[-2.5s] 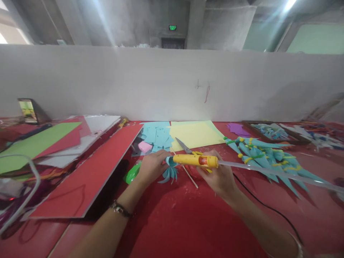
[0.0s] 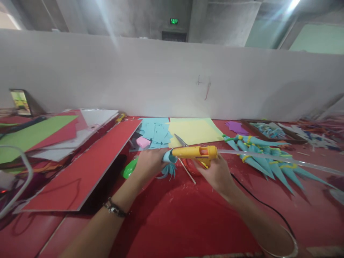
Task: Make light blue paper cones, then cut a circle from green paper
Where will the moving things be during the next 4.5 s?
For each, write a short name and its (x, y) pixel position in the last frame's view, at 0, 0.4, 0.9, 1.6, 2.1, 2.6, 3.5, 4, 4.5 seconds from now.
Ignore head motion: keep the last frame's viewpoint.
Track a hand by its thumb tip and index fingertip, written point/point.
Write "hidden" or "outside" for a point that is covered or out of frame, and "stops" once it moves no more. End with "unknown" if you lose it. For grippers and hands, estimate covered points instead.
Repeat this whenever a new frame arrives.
yellow hot glue gun: (198, 153) (196, 157) (198, 153) (199, 152) (205, 147) (230, 145) (234, 153) (236, 156) (236, 156)
light blue paper cone: (168, 156) (167, 156) (168, 155) (165, 150) (161, 148) (160, 147) (157, 147) (155, 147) (158, 148)
left hand: (168, 158)/(166, 156) (165, 158)/(162, 156) (165, 157)/(163, 158) (165, 153)/(156, 154) (162, 150)/(154, 154) (161, 149)/(155, 152) (159, 150)/(154, 153) (158, 150)/(153, 153) (161, 152)/(156, 154)
right hand: (193, 158)/(198, 153) (194, 161)/(196, 157) (199, 159)/(199, 156) (204, 159)/(203, 154) (207, 153)/(207, 149) (230, 153)/(235, 151) (237, 159)/(243, 162) (169, 168)/(162, 164) (174, 180)/(177, 174)

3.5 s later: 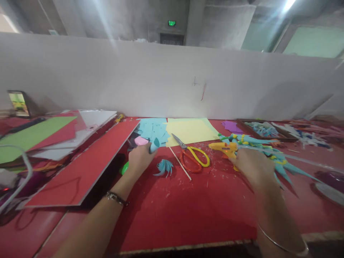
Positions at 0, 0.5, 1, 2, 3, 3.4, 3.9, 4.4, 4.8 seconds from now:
light blue paper cone: (154, 145) (153, 146) (155, 147) (172, 156) stops
light blue paper swirl top: (165, 168) (163, 168) (171, 167) (186, 145) (182, 147) (180, 148) (180, 154) stops
left hand: (156, 149)/(151, 152) (155, 149)/(151, 152) (158, 150)/(153, 152) (172, 161)/(167, 159) (172, 160)/(168, 156) (173, 161)/(168, 156) (172, 160)/(166, 161) stops
right hand: (230, 156)/(236, 159) (165, 165)/(159, 161) (171, 176)/(173, 171) (190, 146)/(191, 145) (186, 149)/(186, 142) (184, 151)/(182, 147) (186, 153)/(178, 149) (176, 166)/(176, 149) (181, 156)/(180, 150)

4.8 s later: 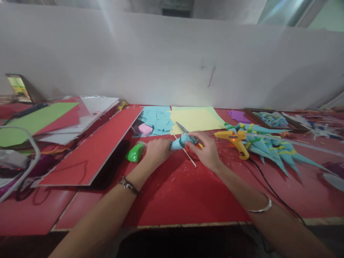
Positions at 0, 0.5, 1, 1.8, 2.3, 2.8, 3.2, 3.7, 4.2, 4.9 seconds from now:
left hand: (177, 148)/(169, 148) (176, 148)/(169, 148) (177, 148)/(172, 143) (175, 149)/(171, 145) (176, 147)/(171, 144) (175, 148)/(171, 143) (175, 148)/(171, 143) (176, 148)/(172, 144) (177, 150)/(175, 146) (178, 152)/(179, 146)

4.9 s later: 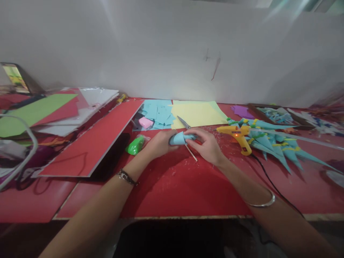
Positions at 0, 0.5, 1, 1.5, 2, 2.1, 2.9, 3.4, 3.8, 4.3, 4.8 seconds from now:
light blue paper cone: (178, 139) (178, 141) (179, 142) (178, 139) (176, 137) (176, 137) (178, 141) (178, 142) (178, 143) (177, 143) (178, 149)
light blue paper swirl top: (189, 137) (189, 138) (189, 138) (189, 134) (185, 132) (186, 132) (188, 136) (189, 138) (188, 139) (187, 137) (187, 147)
left hand: (178, 146)/(179, 140) (178, 148)/(178, 142) (177, 147)/(177, 139) (180, 144)/(179, 137) (182, 144)/(180, 144) (183, 144)/(182, 144) (184, 150)/(184, 148) (186, 150)/(185, 149) (186, 150)/(183, 150) (186, 152)/(180, 151) (188, 158)/(187, 155)
right hand: (186, 140)/(184, 135) (186, 140)/(186, 136) (185, 138)/(186, 136) (189, 136)/(185, 128) (184, 145)/(185, 125) (187, 143)/(186, 126) (186, 143)/(185, 133) (194, 137)/(182, 133) (189, 140)/(184, 136) (185, 141)/(183, 134) (177, 160)/(172, 140)

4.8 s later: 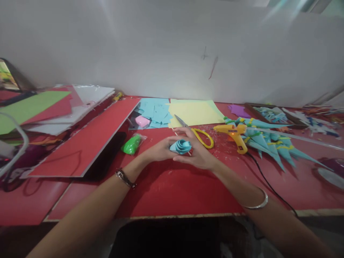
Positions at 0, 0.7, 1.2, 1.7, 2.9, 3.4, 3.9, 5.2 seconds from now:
light blue paper cone: (175, 148) (184, 139) (182, 141) (181, 141) (180, 145) (183, 134) (181, 137) (181, 138)
light blue paper swirl top: (183, 146) (193, 129) (190, 132) (189, 129) (181, 142) (183, 121) (173, 134) (175, 135)
left hand: (185, 157)/(183, 154) (188, 147)/(189, 151) (189, 151)/(187, 156) (187, 152)/(186, 155) (183, 145)/(187, 140) (186, 146)/(181, 150) (175, 136)/(178, 124) (182, 140)/(182, 128)
right hand: (173, 159)/(168, 139) (181, 146)/(175, 135) (183, 144)/(176, 134) (188, 136)/(177, 132) (177, 148)/(174, 139) (179, 139)/(176, 136) (181, 141)/(176, 135) (182, 144)/(178, 143)

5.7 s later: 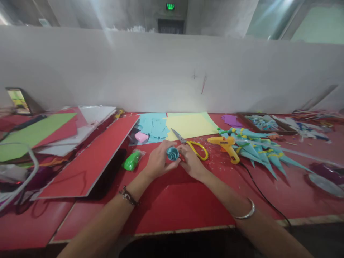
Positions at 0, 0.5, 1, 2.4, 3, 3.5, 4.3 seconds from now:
light blue paper cone: (175, 155) (184, 159) (182, 158) (172, 153) (176, 169) (176, 162) (166, 145)
light blue paper swirl top: (172, 153) (184, 155) (182, 155) (169, 147) (175, 165) (175, 158) (169, 137)
left hand: (178, 158)/(178, 145) (179, 162)/(175, 143) (178, 162)/(176, 145) (179, 155)/(176, 152) (187, 169)/(183, 166) (183, 166)/(180, 146) (170, 142)/(172, 147)
right hand: (176, 159)/(173, 158) (177, 154)/(173, 154) (177, 159)/(174, 159) (173, 162)/(174, 167) (174, 168)/(177, 172) (172, 166)/(173, 169) (176, 156)/(171, 139)

